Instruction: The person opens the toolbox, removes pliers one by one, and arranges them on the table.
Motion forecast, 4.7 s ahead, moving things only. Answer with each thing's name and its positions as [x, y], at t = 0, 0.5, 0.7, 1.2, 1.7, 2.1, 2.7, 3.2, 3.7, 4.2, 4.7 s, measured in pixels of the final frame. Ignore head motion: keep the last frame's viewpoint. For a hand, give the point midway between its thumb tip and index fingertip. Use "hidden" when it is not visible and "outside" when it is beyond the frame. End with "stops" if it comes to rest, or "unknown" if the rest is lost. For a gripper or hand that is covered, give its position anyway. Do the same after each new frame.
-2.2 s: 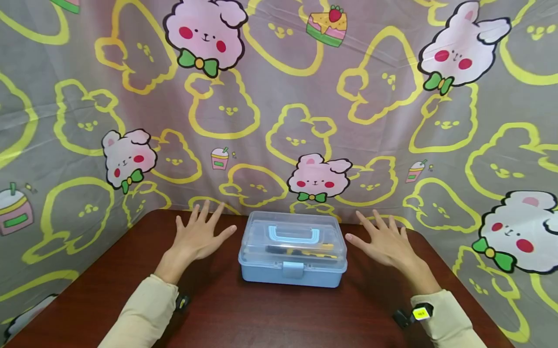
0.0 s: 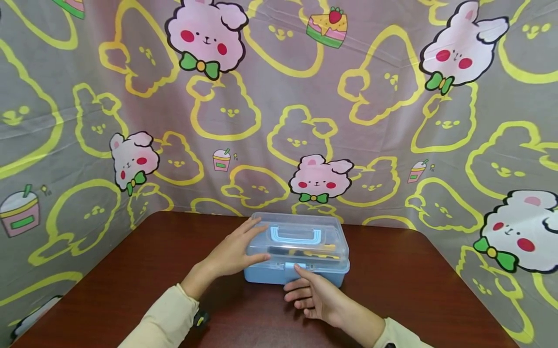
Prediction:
right hand: [290, 277] [295, 273] [296, 273] [299, 274] [295, 276] [293, 278] [294, 280] [302, 285] [326, 282] [344, 272] [340, 262]

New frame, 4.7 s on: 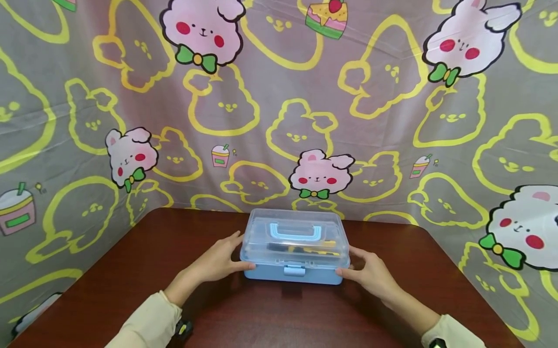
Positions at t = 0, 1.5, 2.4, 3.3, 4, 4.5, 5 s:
left hand: [252, 249] [250, 238] [248, 234] [245, 229] [244, 226] [244, 218] [245, 208]
right hand: [340, 259] [343, 246] [344, 239] [346, 236] [350, 232] [349, 223] [344, 208]

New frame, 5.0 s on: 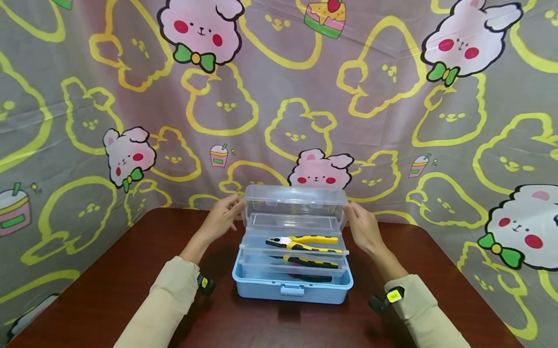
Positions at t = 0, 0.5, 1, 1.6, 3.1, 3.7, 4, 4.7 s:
left hand: [243, 208] [248, 201] [249, 202] [251, 210] [253, 219] [242, 207] [243, 221] [255, 254]
right hand: [343, 208] [343, 204] [339, 200] [336, 206] [334, 218] [343, 202] [334, 198] [310, 213]

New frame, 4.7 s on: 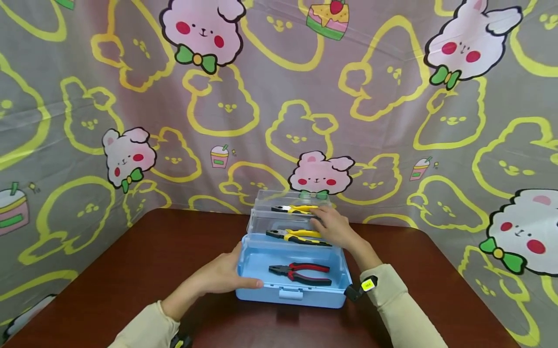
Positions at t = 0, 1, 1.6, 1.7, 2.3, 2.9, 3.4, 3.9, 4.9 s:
yellow and black pliers: [299, 210] [297, 209] [298, 207] [299, 208] [310, 207] [348, 208] [377, 215] [391, 228] [397, 242]
right hand: [310, 216] [312, 214] [313, 212] [314, 211] [325, 207] [358, 211] [387, 217] [401, 229] [401, 248]

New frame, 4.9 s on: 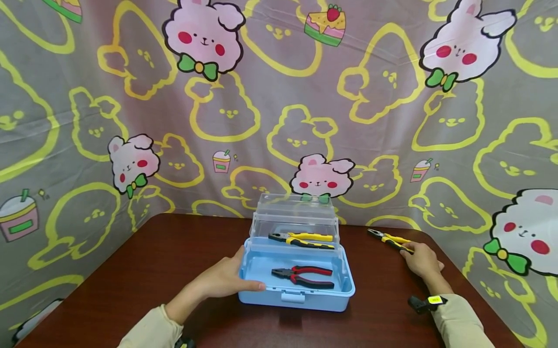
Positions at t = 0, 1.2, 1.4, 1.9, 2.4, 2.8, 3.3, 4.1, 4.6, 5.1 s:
right hand: [404, 250] [398, 234] [396, 231] [385, 224] [362, 220] [339, 221] [321, 229] [311, 238] stops

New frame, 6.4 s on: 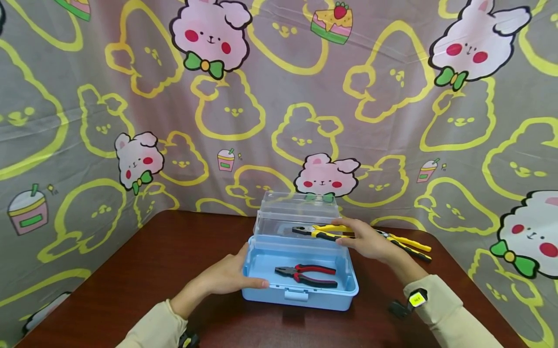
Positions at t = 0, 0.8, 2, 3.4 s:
yellow and black pliers: [323, 232] [344, 234] [377, 238] [397, 254]
right hand: [332, 232] [353, 234] [385, 241] [404, 256]

